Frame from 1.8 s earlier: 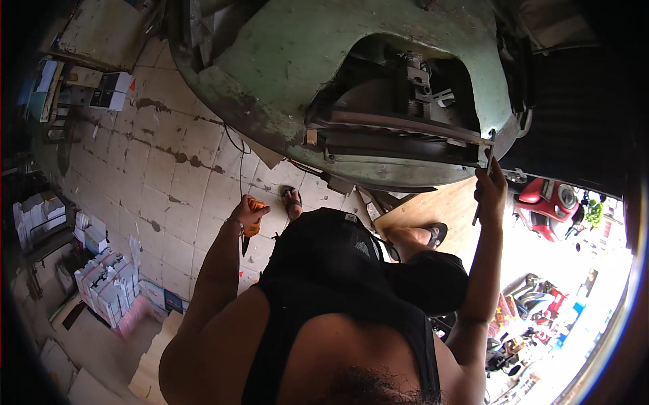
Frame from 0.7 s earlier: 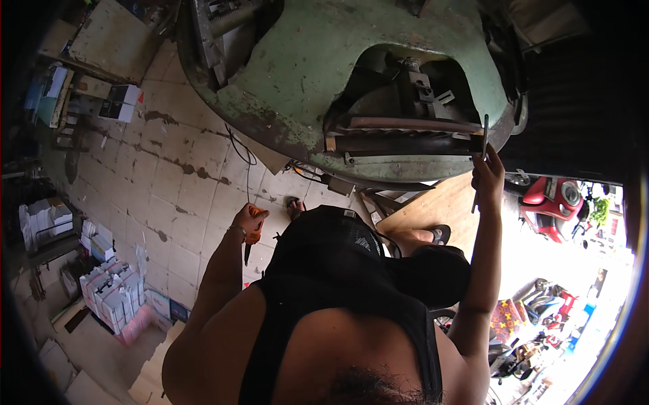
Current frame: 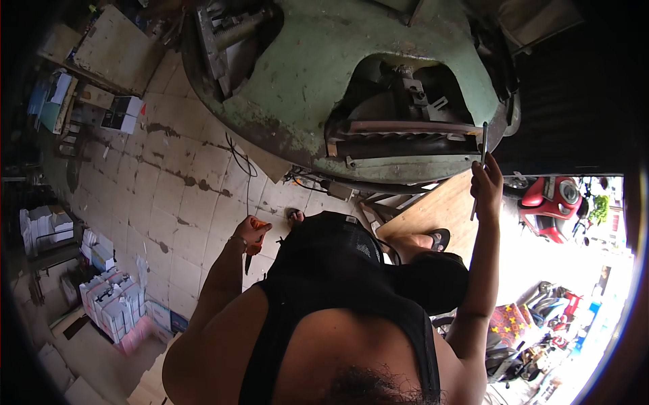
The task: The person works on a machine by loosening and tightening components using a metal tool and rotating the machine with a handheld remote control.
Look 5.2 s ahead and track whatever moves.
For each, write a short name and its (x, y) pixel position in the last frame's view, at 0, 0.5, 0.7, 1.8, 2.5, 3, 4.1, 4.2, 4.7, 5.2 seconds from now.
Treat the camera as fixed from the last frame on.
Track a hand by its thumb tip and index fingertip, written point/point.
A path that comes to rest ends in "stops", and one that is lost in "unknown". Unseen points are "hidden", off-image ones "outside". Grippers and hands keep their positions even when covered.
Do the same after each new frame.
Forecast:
orange remote control: (256, 237) (236, 194) (215, 141) (239, 72) stops
L-shaped metal wrench: (481, 170) (490, 177) (491, 180) (448, 139) (437, 114) (435, 116) (413, 122) stops
left hand: (271, 226)/(257, 225) (252, 191)/(232, 172) (231, 134)/(206, 112) (405, 92)/(421, 76) (424, 94)/(429, 92) (421, 89)/(427, 88) (411, 82)/(419, 83) (414, 86)/(419, 85) (420, 89)/(425, 89) (422, 92)/(428, 91)
right hand: (474, 163)/(479, 149) (485, 172)/(492, 158) (487, 174)/(492, 161) (451, 160)/(453, 139) (445, 131)/(443, 110) (441, 136)/(440, 111) (398, 173)/(401, 150) (396, 174)/(398, 152) (395, 177)/(397, 155) (393, 167)/(390, 155)

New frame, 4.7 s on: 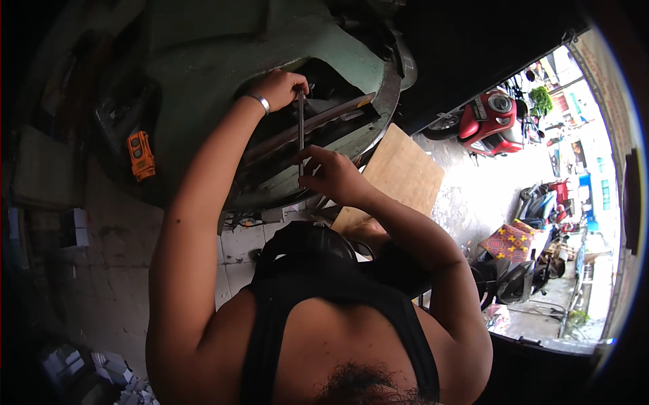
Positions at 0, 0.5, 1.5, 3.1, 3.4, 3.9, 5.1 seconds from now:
L-shaped metal wrench: (301, 132) (303, 129) (330, 127) (341, 112) (336, 105) (346, 98) (325, 75)
left hand: (299, 92)/(304, 90) (302, 94)/(308, 90) (302, 95)/(305, 88) (332, 107)/(323, 103) (331, 112)/(318, 108) (339, 97)/(319, 99) (230, 99)/(225, 98)
right hand: (304, 185)/(298, 164) (299, 176)/(292, 167) (348, 166)/(347, 141) (353, 105)/(366, 89) (350, 100)/(364, 83) (354, 82)/(368, 60) (322, 85)/(333, 67)

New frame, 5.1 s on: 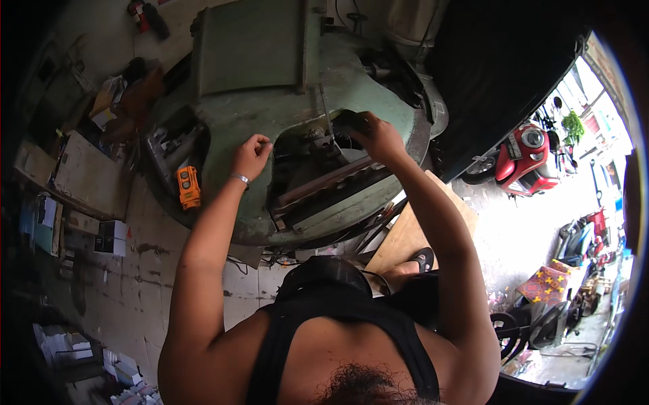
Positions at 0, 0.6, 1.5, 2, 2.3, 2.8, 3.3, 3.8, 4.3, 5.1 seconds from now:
L-shaped metal wrench: (357, 126) (344, 107) (351, 107) (340, 107) (344, 107) (350, 105) (346, 110) (342, 104) (294, 104) (271, 115)
right hand: (354, 135)/(364, 118) (341, 114)/(345, 106) (357, 91)/(363, 89) (335, 110)/(347, 104) (338, 99)/(355, 100) (347, 101)/(348, 97) (349, 101)/(347, 96) (346, 102)/(346, 93) (302, 92)/(305, 92) (356, 154)/(362, 101)

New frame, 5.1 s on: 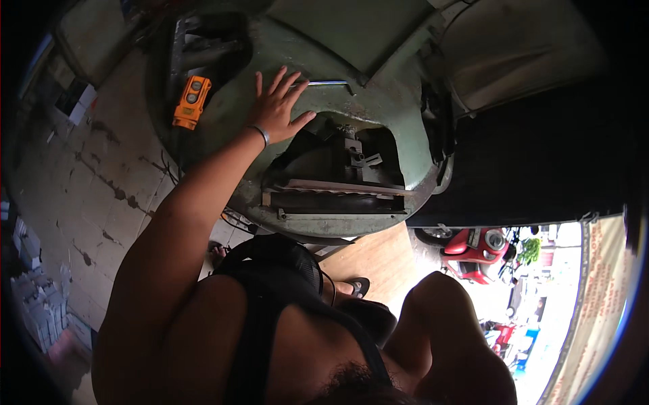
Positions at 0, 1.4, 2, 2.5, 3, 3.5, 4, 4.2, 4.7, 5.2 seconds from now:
L-shaped metal wrench: (324, 83) (322, 82) (398, 69) (396, 130) (383, 125) (387, 124) (389, 111) stops
left hand: (311, 110)/(306, 79) (311, 110)/(302, 69) (318, 116)/(307, 68) (313, 114)/(311, 77) (366, 131)/(373, 118) (364, 130)/(364, 121) (366, 124)/(365, 117) stops
right hand: (487, 273)/(527, 252) (339, 113)/(349, 88) (399, 73)/(401, 66) (409, 136)/(415, 132) (399, 125)/(403, 124) (429, 98)/(457, 89) (432, 66)/(455, 63) (430, 62)/(452, 59) (427, 68)/(448, 64) (429, 70)/(439, 64)

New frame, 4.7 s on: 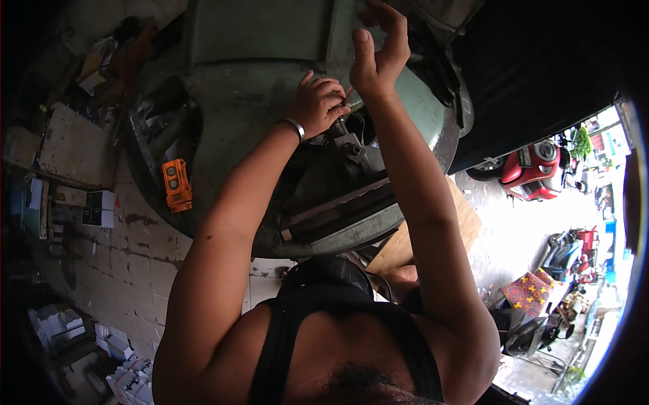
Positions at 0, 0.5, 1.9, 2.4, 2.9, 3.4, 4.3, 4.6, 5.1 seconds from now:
L-shaped metal wrench: (352, 88) (352, 87) (353, 73) (364, 73) (368, 71) (369, 71) (377, 68) stops
left hand: (347, 111)/(341, 104) (346, 111)/(339, 104) (347, 106)/(339, 101) (353, 108)/(346, 104) (355, 108)/(348, 103) (356, 107)/(350, 102) (362, 103)/(356, 98) stops
right hand: (349, 26)/(373, 3) (352, 26)/(365, 10) (364, 97)/(376, 83) (350, 158)/(360, 130) (356, 155)/(363, 129) (363, 148)/(370, 142) (367, 153)/(374, 146) stops

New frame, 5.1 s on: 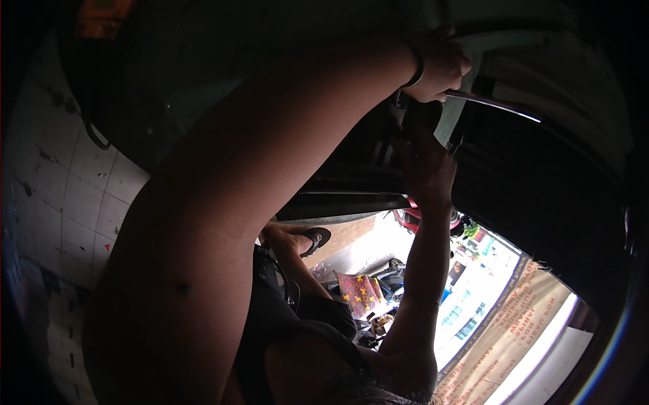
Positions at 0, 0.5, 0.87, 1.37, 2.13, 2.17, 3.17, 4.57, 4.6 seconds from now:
L-shaped metal wrench: (490, 102) (487, 96) (492, 133) (437, 171) (410, 165) (408, 165) (393, 172) (377, 210) (375, 208)
left hand: (441, 98)/(437, 86) (442, 92)/(442, 80) (450, 129)/(448, 108) (431, 154)/(434, 145) (412, 135)/(411, 126) (411, 134)/(410, 126) (401, 146)/(395, 124) (399, 189)/(394, 168) (397, 188)/(391, 167)
right hand: (399, 140)/(409, 140) (399, 135)/(398, 117) (458, 228)/(491, 227) (433, 192)/(435, 191) (409, 192)/(413, 190) (407, 193)/(412, 191) (374, 220)/(400, 197) (306, 324)/(314, 285) (305, 321)/(314, 283)

